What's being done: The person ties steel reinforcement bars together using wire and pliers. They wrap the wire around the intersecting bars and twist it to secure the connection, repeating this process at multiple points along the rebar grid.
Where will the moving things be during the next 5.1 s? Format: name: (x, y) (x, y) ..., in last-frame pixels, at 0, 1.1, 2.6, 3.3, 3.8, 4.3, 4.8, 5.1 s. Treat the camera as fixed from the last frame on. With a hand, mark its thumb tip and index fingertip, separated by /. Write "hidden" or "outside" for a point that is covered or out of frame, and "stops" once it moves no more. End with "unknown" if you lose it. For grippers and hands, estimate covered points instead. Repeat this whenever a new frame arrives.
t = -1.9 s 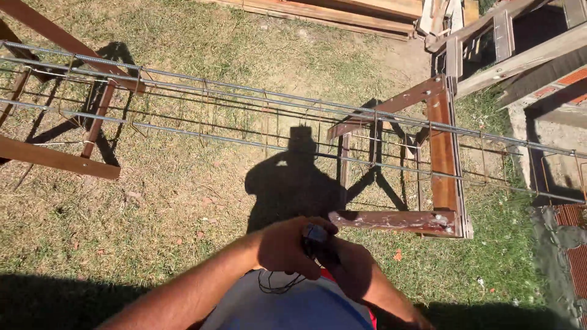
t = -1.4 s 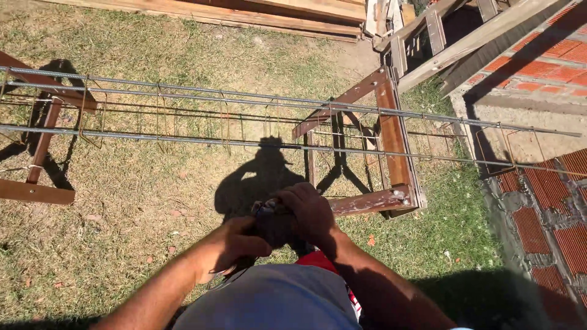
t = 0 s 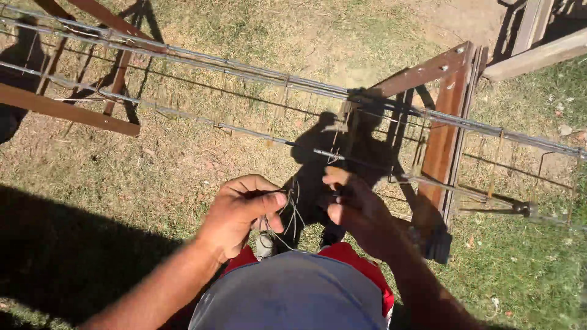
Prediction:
thin steel tie wire: (286, 218) outside (136, 279) (224, 237) (157, 220) (233, 152) (222, 146) (224, 133)
left hand: (280, 200)/(275, 195) outside (147, 284)/(170, 264) (228, 264)/(241, 228) (197, 210)/(198, 206) (275, 153)/(262, 120) (278, 148)/(265, 130) (264, 131)/(262, 139)
right hand: (344, 193)/(341, 172) (64, 255)/(82, 282) (134, 210)/(149, 237) (209, 160)/(208, 182) (280, 137)/(281, 131) (308, 80)/(303, 69) (294, 87)/(291, 69) (297, 87)/(297, 72)

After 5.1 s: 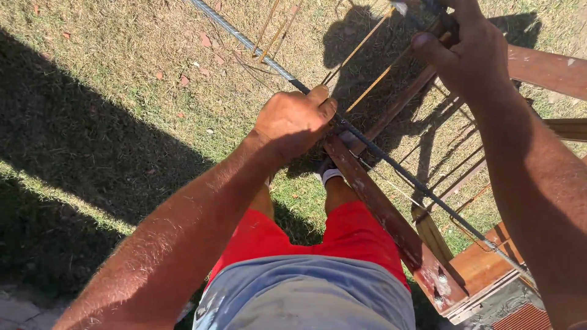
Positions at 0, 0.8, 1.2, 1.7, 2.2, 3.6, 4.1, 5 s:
thin steel tie wire: (261, 73) (262, 67) (260, 65) (246, 66) (246, 68) hidden hidden hidden
left hand: (330, 104)/(318, 110) (328, 116)/(334, 111) (336, 123)/(327, 122) (325, 128)/(312, 114) (326, 115)/(322, 119) (330, 137)/(327, 120) (323, 117)/(323, 100) (335, 130)/(326, 123)
right hand: (422, 43)/(440, 9) (421, 69)/(464, 35) (346, 133)/(354, 127) (336, 139)/(352, 140) (336, 136)/(352, 142) (342, 135)/(353, 143) (342, 131)/(353, 144) (344, 135)/(357, 140)

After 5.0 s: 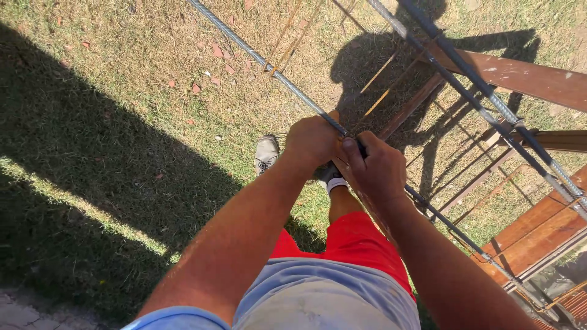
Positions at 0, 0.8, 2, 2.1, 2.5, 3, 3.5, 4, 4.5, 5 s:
thin steel tie wire: hidden (317, 238) (324, 162) (322, 159) (343, 118) (349, 120) (350, 134) (278, 140) (269, 132) (274, 131)
left hand: (338, 137)/(329, 130) (304, 243)/(320, 245) (313, 174)/(324, 161) (314, 166)/(324, 155) (345, 152)/(337, 143) (343, 142)/(337, 139) (345, 140)/(337, 134) (341, 138)/(335, 137) (340, 139)/(336, 134) (344, 137)/(339, 133)
right hand: (346, 141)/(358, 146) (353, 225)/(357, 212) (353, 101)/(358, 88) (343, 98)/(358, 84) (364, 87)/(365, 96) (361, 71)/(364, 82) (368, 93)/(358, 117) (335, 178)/(340, 177) (339, 137)/(340, 141) (352, 128)/(347, 118)

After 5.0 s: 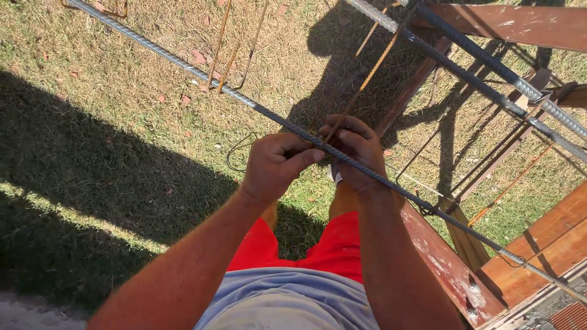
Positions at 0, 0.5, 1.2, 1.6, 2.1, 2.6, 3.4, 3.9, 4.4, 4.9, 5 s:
thin steel tie wire: (246, 151) (246, 153) (314, 152) (324, 153) (327, 150) (323, 147) (319, 149) (318, 152) (254, 143) (246, 150) (244, 149)
left hand: (321, 150)/(315, 146) (319, 156)/(313, 151) (320, 158)/(314, 155) (327, 161)/(319, 159) (326, 158)/(318, 155) (320, 155)/(313, 153) (321, 156)/(315, 151) (320, 157)/(313, 154) (319, 155)/(312, 155) (319, 150)/(312, 149) (322, 150)/(313, 151)
right hand: (338, 130)/(332, 118) (343, 128)/(334, 115) (341, 144)/(335, 137) (341, 155)/(342, 148) (342, 148)/(339, 138) (334, 146)/(332, 137) (342, 148)/(337, 141) (341, 147)/(339, 138) (357, 142)/(348, 135) (335, 128)/(329, 123) (337, 129)/(330, 128)

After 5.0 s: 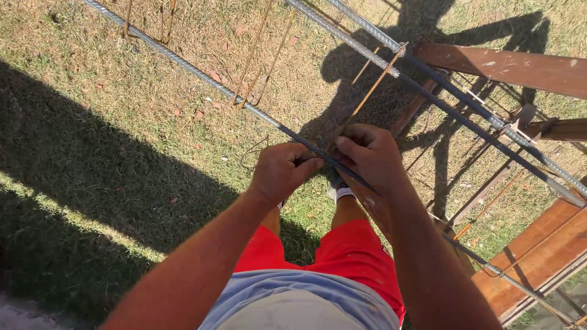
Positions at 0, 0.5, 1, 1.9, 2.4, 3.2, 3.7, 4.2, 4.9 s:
thin steel tie wire: (255, 154) (258, 156) (254, 157) (252, 149) (247, 141) (330, 168) (327, 170) (326, 212) (337, 172)
left hand: (322, 159)/(314, 160) (323, 160)/(316, 163) (322, 160)/(316, 160) (322, 155)/(318, 156) (321, 151)/(318, 155) (347, 162)/(336, 173) (397, 246)/(380, 216) (401, 245)/(378, 206) (356, 210)/(346, 202)
right hand: (336, 142)/(330, 141) (352, 141)/(347, 136) (319, 156)/(318, 149) (328, 153)/(344, 153) (317, 165)/(319, 169) (311, 163)/(302, 169) (304, 137)/(294, 131) (294, 215)/(290, 212) (549, 295)/(546, 299)

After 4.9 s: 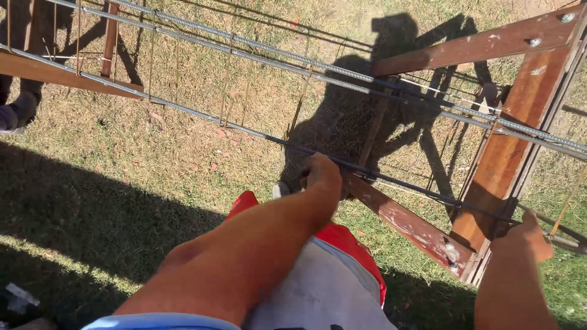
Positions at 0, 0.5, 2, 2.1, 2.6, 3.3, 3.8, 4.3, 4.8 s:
thin steel tie wire: (307, 160) (323, 152) hidden hidden (329, 168) (325, 162) (322, 159) (324, 159) (334, 199)
long-handled steel pliers: (564, 237) (564, 237) outside (420, 324) (282, 178) (268, 149) (272, 152) (275, 155) (278, 158)
left hand: (328, 184)/(322, 182) (325, 161)/(331, 165) (343, 178)/(339, 163) (339, 181)/(334, 171) (343, 175)/(340, 172) (343, 172)/(340, 167) (338, 166)/(338, 163) (338, 166)/(339, 165) (326, 128)/(329, 136)
right hand: (526, 223)/(531, 230) (519, 229)/(522, 243) outside (382, 313)/(367, 323) (290, 203)/(291, 217) (286, 190)/(290, 203) (287, 187)/(286, 199) (286, 190)/(296, 196) (297, 205)/(296, 216)

